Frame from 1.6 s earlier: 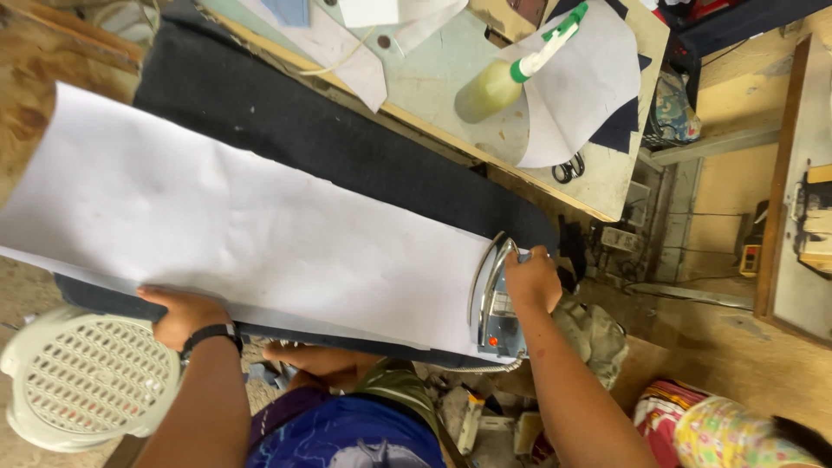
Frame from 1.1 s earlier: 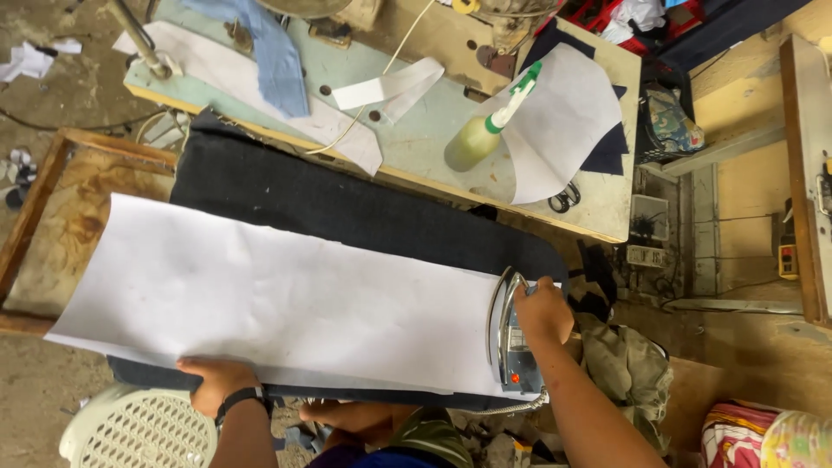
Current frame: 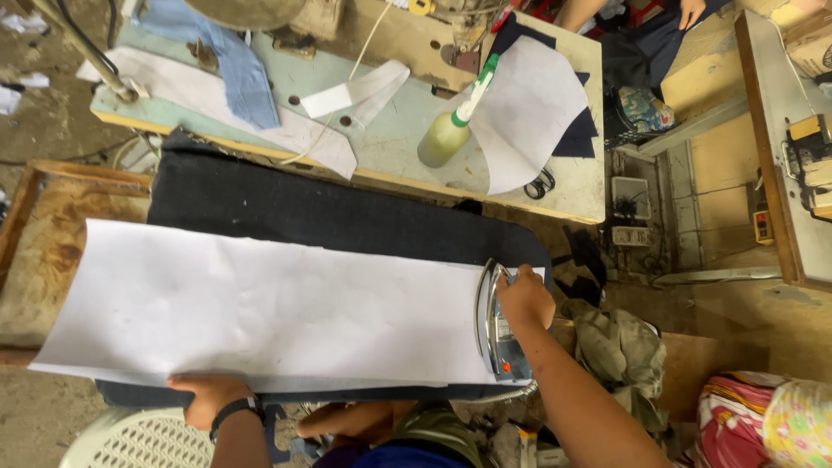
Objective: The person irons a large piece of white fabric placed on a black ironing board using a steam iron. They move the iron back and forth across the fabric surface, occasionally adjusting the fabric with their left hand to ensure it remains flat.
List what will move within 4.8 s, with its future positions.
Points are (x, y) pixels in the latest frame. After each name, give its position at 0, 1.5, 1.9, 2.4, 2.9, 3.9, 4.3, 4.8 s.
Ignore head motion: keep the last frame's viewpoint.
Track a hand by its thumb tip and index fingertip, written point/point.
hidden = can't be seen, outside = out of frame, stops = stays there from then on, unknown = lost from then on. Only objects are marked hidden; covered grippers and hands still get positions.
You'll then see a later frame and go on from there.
chrome and blue clothes iron: (503, 326) (537, 334) (543, 324) (540, 335) (536, 367) (532, 366) (536, 363) (539, 354)
left hand: (167, 379)/(205, 390) (165, 383)/(188, 399) (165, 382)/(184, 403) (169, 382)/(165, 404) unknown
right hand: (504, 275)/(518, 277) (531, 290)/(546, 292) (547, 277)/(562, 282) (545, 287)/(558, 290) (535, 329)/(547, 332) (533, 327)/(544, 331) (537, 323)/(551, 324) (540, 313)/(554, 318)

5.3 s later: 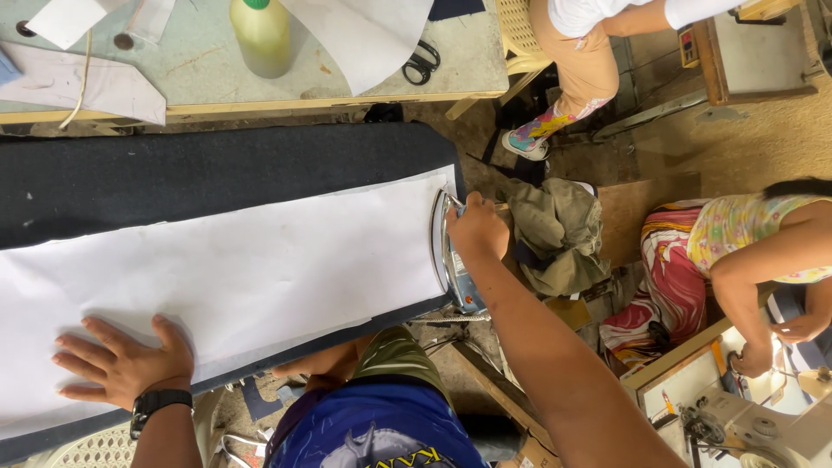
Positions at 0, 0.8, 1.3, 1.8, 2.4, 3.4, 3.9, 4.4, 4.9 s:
chrome and blue clothes iron: (460, 254) (462, 239) (459, 236) (425, 269) (414, 264) (417, 239) (411, 238) (412, 240) (404, 284)
left hand: (157, 320)/(80, 322) (157, 319)/(81, 321) (156, 320)/(82, 321) (360, 270)/(344, 235) (384, 264)/(371, 228) (112, 340)/(46, 346) unknown
right hand: (452, 208)/(471, 208) (454, 190)/(474, 186) (453, 185)/(472, 183) (409, 236)/(428, 234) (399, 235)/(418, 236) (398, 203)/(415, 198) (396, 205)/(412, 204) (397, 204)/(414, 196) (389, 253)/(409, 253)

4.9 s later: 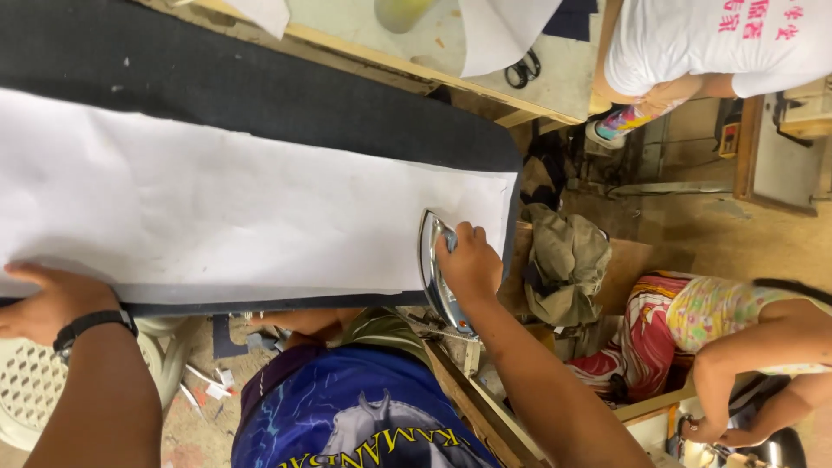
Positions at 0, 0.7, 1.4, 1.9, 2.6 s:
chrome and blue clothes iron: (447, 270) (455, 226) (452, 228) (433, 248) (415, 255)
right hand: (443, 237)/(459, 243) (453, 180)/(470, 182) (450, 180)/(470, 175) (431, 200)/(446, 206) (412, 207)/(430, 209)

